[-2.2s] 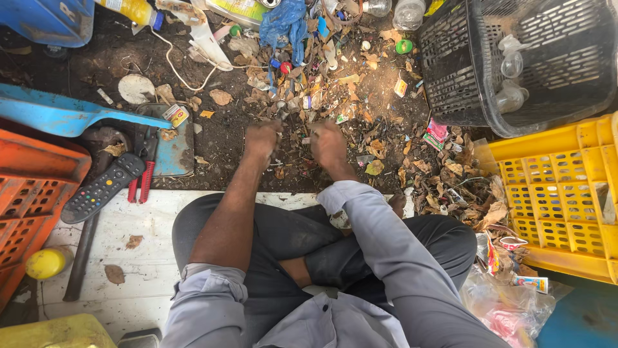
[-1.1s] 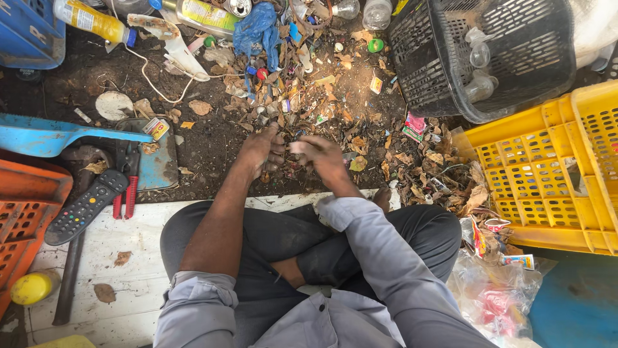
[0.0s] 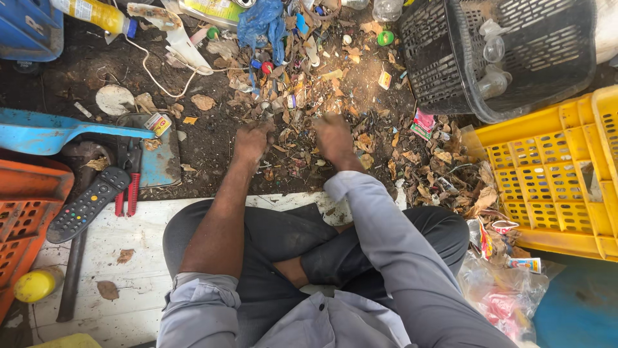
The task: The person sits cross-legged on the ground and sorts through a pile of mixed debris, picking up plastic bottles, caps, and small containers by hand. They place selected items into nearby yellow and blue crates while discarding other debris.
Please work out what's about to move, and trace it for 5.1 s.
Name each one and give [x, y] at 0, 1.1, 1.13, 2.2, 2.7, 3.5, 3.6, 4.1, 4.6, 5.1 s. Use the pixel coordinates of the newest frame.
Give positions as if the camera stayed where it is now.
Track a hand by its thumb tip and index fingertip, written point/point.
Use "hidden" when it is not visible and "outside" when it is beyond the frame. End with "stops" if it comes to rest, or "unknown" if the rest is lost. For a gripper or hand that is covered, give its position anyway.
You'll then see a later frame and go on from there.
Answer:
white wrapper with red and green stripes: hidden hidden hidden hidden hidden hidden hidden hidden [329, 118] [321, 135]
right hand: [322, 128]/[320, 126] [314, 140]/[314, 140] [313, 145]/[312, 145] [410, 117]/[406, 116] [314, 178]/[298, 166] [398, 148]/[398, 137] [405, 152]/[402, 142] [419, 159]/[420, 147] [330, 124]/[332, 106] [325, 137]/[334, 145]

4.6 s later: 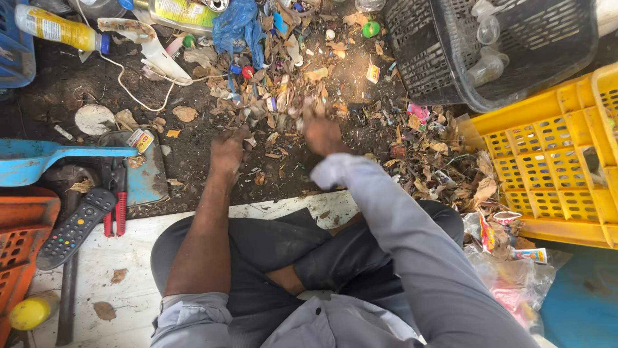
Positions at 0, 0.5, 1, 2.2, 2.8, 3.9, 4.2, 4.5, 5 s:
white wrapper with red and green stripes: [307, 118] [301, 135] [293, 134] [229, 122] [232, 123] [287, 136] [293, 140] [298, 178] [240, 123]
left hand: [245, 130]/[249, 136] [246, 129]/[250, 137] [272, 152]/[267, 130] [228, 127]/[221, 139] [233, 126]/[226, 140] [239, 122]/[245, 126] [235, 123]/[254, 135] [279, 153]/[277, 169] [231, 124]/[238, 124]
right hand: [309, 124]/[308, 105] [306, 138]/[316, 144] [304, 141]/[308, 135] [279, 145]/[287, 145] [307, 128]/[308, 123] [294, 144]/[293, 145] [302, 144]/[302, 135] [310, 163]/[301, 158] [309, 139]/[296, 144]

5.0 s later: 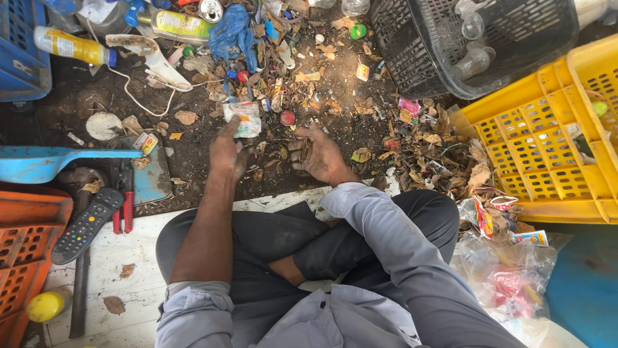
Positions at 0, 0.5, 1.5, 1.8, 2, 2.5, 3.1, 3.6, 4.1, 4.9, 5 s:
white wrapper with red and green stripes: [243, 119] [191, 126] [274, 141] [208, 136] [218, 136] [234, 133] [244, 126] [251, 130] [257, 130] [287, 166] [277, 157]
round red metal lid: [287, 118] [287, 118] [287, 118] [287, 118] [287, 118] [283, 116] [372, 118] [473, 161] hidden hidden hidden
left hand: [236, 120]/[242, 121] [181, 130]/[187, 126] [266, 153]/[268, 146] [200, 139]/[202, 136] [210, 135]/[203, 139] [227, 127]/[229, 138] [238, 119]/[234, 120] [250, 129]/[242, 128] [256, 132]/[249, 129] [282, 161]/[280, 155] [262, 153]/[259, 149]
right hand: [308, 132]/[297, 138] [315, 156]/[315, 146] [286, 142]/[268, 145] [334, 136]/[301, 140] [313, 153]/[308, 156] [281, 122]/[296, 121] [367, 99]/[365, 103] [427, 143]/[433, 139] outside [293, 160]/[292, 152] [292, 153]/[290, 146]

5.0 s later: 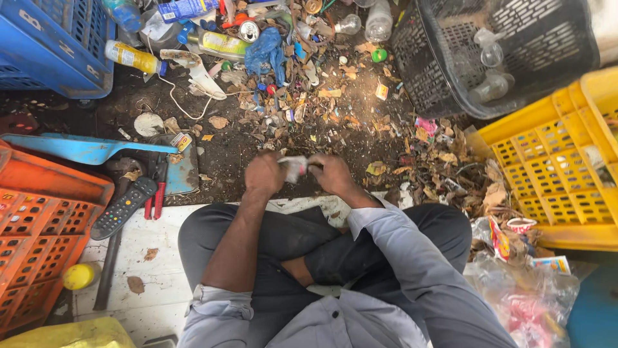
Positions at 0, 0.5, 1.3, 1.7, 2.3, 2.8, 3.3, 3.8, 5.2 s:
white wrapper with red and green stripes: [295, 168] [288, 173] [294, 187] stops
thin red ring: hidden hidden [304, 158] [330, 149] [245, 141] [266, 147] [282, 151] [227, 170] [328, 182]
small cream-colored plastic piece: [299, 112] [304, 107] [293, 143] [281, 150] hidden hidden hidden hidden hidden
left hand: [281, 163]/[278, 159] [285, 168]/[280, 160] [285, 130]/[286, 129] [288, 158]/[279, 149] [236, 127]/[240, 128] [251, 119]/[270, 133] [263, 128]/[274, 129] [226, 161]/[223, 156] [301, 162]/[298, 154]
right hand: [310, 166]/[309, 159] [305, 130]/[306, 114] [307, 164]/[308, 148] [330, 139]/[328, 132] [271, 127]/[265, 123] [306, 141]/[305, 123] [349, 158]/[348, 145] [318, 182]/[316, 168] [332, 172]/[328, 169]

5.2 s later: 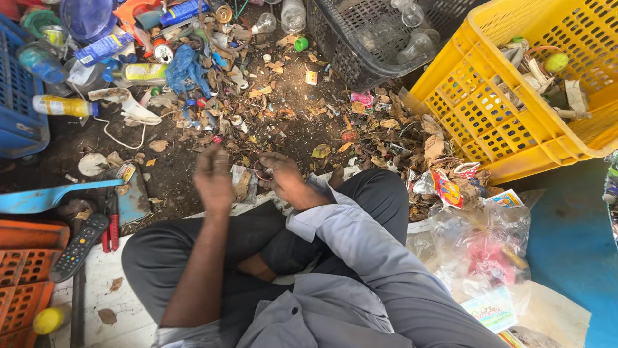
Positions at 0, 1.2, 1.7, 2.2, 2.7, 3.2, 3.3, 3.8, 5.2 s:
white wrapper with red and green stripes: [243, 184] [243, 184] [243, 184] [243, 184] [243, 184] [245, 183] [246, 184] [246, 168] [230, 182]
left hand: [222, 155]/[219, 148] [182, 163]/[179, 159] [184, 155]/[180, 150] [169, 152]/[167, 145] [156, 156]/[153, 154] [235, 189]/[225, 173] [236, 193]/[229, 179] [248, 185]/[244, 176] [221, 180]/[216, 171]
right hand: [264, 159]/[261, 157] [406, 150]/[399, 138] [247, 162]/[229, 149] [266, 162]/[256, 153] [244, 164]/[234, 161] [275, 182]/[263, 167] [297, 174]/[288, 159] [245, 174]/[247, 173] [234, 178]/[233, 171]

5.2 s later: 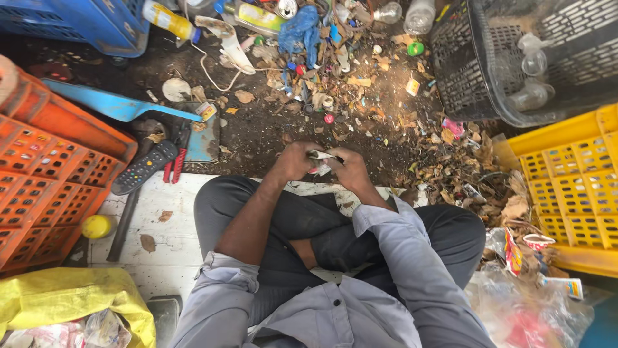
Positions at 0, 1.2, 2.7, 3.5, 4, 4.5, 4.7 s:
crumpled blue plastic bag: [300, 34] [300, 34] [351, 89] [397, 143] [427, 139] stops
white cord: [216, 85] [216, 85] [216, 85] [216, 85] [227, 117] [280, 167] [308, 199]
broken white plastic piece: [231, 45] [231, 45] [231, 45] [231, 45] [240, 54] [282, 90] [282, 90]
left hand: [318, 158]/[316, 147] [61, 287]/[40, 299] [337, 54]/[319, 62] [308, 87]/[303, 82] [300, 88]/[294, 85] [248, 150]/[262, 157] [268, 153]/[279, 162]
right hand: [328, 159]/[328, 152] [320, 162]/[323, 150] [317, 179]/[330, 143] [311, 179]/[324, 152] [309, 181]/[321, 153] [333, 138]/[319, 142] [346, 132]/[338, 126]

